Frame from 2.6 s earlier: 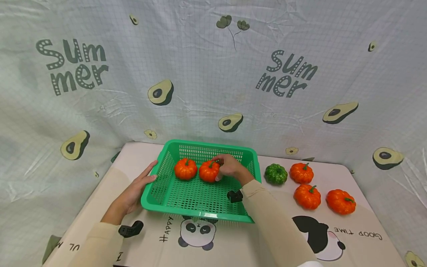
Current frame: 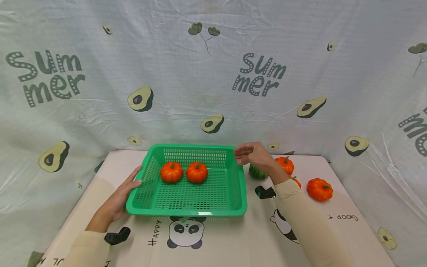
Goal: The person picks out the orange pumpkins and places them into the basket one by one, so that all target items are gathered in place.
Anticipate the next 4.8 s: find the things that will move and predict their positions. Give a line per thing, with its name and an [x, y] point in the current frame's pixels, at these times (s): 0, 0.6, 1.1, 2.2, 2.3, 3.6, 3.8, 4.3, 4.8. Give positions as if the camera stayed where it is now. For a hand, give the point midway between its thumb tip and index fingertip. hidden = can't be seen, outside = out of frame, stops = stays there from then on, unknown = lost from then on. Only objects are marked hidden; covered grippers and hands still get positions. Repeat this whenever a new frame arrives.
small orange pumpkin: [296, 183] [296, 183] [296, 183] [296, 183] [296, 183] [289, 186] [288, 186] [286, 184] [284, 182]
right hand: [234, 156] [252, 160] [268, 163] [294, 178] [292, 181] [288, 186] [288, 185] [285, 184] [283, 181]

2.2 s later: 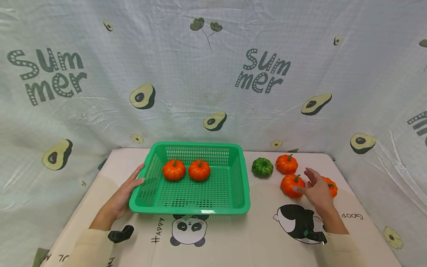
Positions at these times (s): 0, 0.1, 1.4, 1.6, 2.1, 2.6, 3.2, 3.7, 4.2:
small orange pumpkin: [292, 185] [292, 185] [293, 185] [292, 184] [290, 183] [287, 180] [284, 179] [280, 176] [274, 174]
right hand: [298, 177] [296, 179] [292, 184] [291, 183] [289, 182] [287, 180] [283, 178] [278, 177] [273, 174]

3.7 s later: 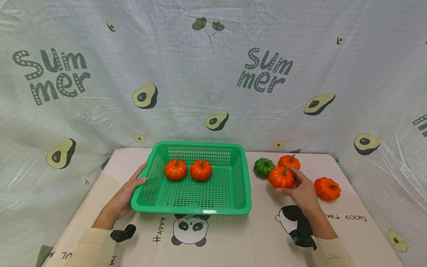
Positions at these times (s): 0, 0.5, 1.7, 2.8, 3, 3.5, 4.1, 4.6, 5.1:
small orange pumpkin: [282, 177] [276, 176] [264, 168] [250, 161] [247, 161] [240, 159] [232, 159] [228, 161] [227, 164]
right hand: [280, 178] [275, 175] [264, 168] [249, 162] [246, 161] [238, 160] [231, 160] [227, 162] [225, 164]

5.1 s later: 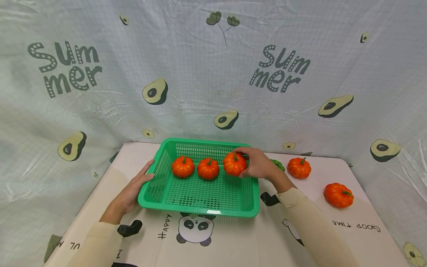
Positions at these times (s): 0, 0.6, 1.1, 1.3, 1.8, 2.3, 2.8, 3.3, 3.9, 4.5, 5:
small orange pumpkin: [235, 164] [233, 166] [232, 168] [231, 168] [230, 170] stops
right hand: [233, 164] [232, 167] [231, 168] [231, 169] [229, 171] [228, 171] [228, 171] [228, 170] [241, 154] [267, 146] [287, 148]

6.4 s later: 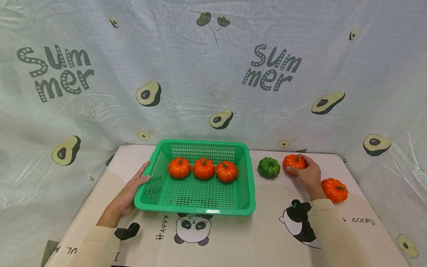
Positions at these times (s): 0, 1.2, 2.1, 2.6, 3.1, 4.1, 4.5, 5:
small orange pumpkin: [294, 164] [292, 160] [287, 155] [282, 154] [278, 153] [266, 154] [259, 155] [247, 158]
right hand: [293, 161] [289, 156] [283, 152] [279, 150] [276, 150] [264, 151] [257, 152] [244, 156]

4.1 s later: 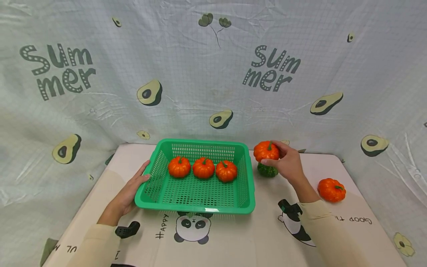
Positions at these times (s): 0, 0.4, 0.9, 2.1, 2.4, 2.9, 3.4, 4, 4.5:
small orange pumpkin: [266, 153] [259, 154] [248, 157] [228, 164] [224, 167] [216, 168] [207, 171] [197, 174] [192, 176]
right hand: [264, 150] [257, 151] [244, 155] [222, 164] [218, 166] [210, 167] [202, 169] [192, 174] [188, 175]

